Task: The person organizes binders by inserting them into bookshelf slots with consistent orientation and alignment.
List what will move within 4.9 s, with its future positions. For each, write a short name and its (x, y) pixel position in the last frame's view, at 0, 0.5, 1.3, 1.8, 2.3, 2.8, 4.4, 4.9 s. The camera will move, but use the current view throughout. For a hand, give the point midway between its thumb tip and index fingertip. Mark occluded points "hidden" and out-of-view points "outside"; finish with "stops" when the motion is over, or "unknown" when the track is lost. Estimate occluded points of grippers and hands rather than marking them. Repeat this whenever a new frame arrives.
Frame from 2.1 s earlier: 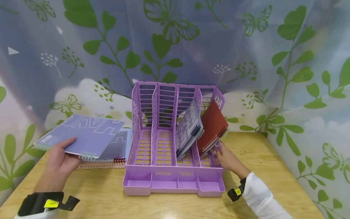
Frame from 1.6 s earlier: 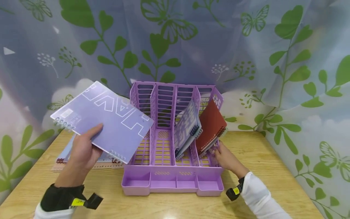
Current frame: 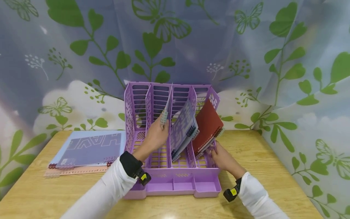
purple lettered notebook with teal rings: (167, 117) (171, 125) (169, 126) (155, 129) stops
purple lettered notebook with lilac rings: (91, 150) (91, 150) (91, 150) (91, 150) (91, 150) (91, 150) (79, 141) (83, 134)
left hand: (168, 115) (173, 122) (165, 129) (108, 123) (86, 156) (89, 162) (86, 153) (87, 143)

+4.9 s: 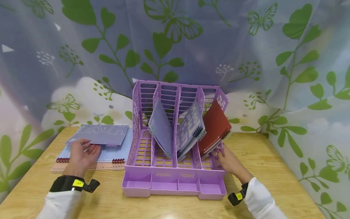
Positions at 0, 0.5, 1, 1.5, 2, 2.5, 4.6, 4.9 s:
purple lettered notebook with lilac rings: (99, 134) (99, 134) (90, 133) (104, 128) (122, 120) (165, 116) (157, 130) (157, 130)
large light blue notebook with red rings: (108, 153) (108, 153) (108, 153) (108, 153) (108, 153) (108, 153) (108, 153) (98, 143)
left hand: (93, 141) (103, 131) (94, 131) unknown

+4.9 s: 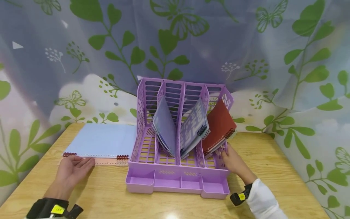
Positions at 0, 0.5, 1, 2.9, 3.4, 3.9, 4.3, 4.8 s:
large light blue notebook with red rings: (103, 140) (104, 138) (102, 135) hidden hidden hidden (99, 100) (122, 98)
left hand: (86, 156) (90, 151) (99, 143) unknown

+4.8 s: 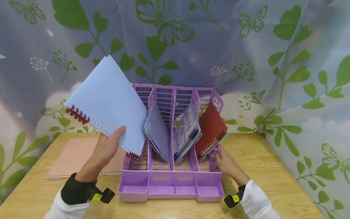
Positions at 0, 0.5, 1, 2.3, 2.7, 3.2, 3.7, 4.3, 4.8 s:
large light blue notebook with red rings: (110, 105) (136, 103) (144, 106) (147, 121) (138, 121) stops
large pink spiral notebook: (82, 156) (82, 156) (82, 156) (82, 156) (82, 156) (82, 156) (82, 156) (91, 152) (92, 149)
left hand: (124, 121) (142, 118) (150, 123) (142, 125) (119, 124) (81, 149) (74, 178) (81, 168) (85, 163)

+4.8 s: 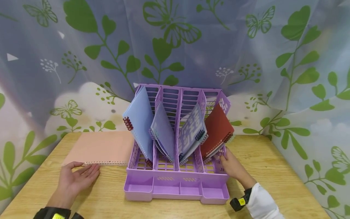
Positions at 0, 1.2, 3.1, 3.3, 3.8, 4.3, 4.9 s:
large pink spiral notebook: (101, 148) (98, 141) hidden (104, 120) (140, 114) (149, 115) (161, 124)
left hand: (92, 161) (105, 138) unknown

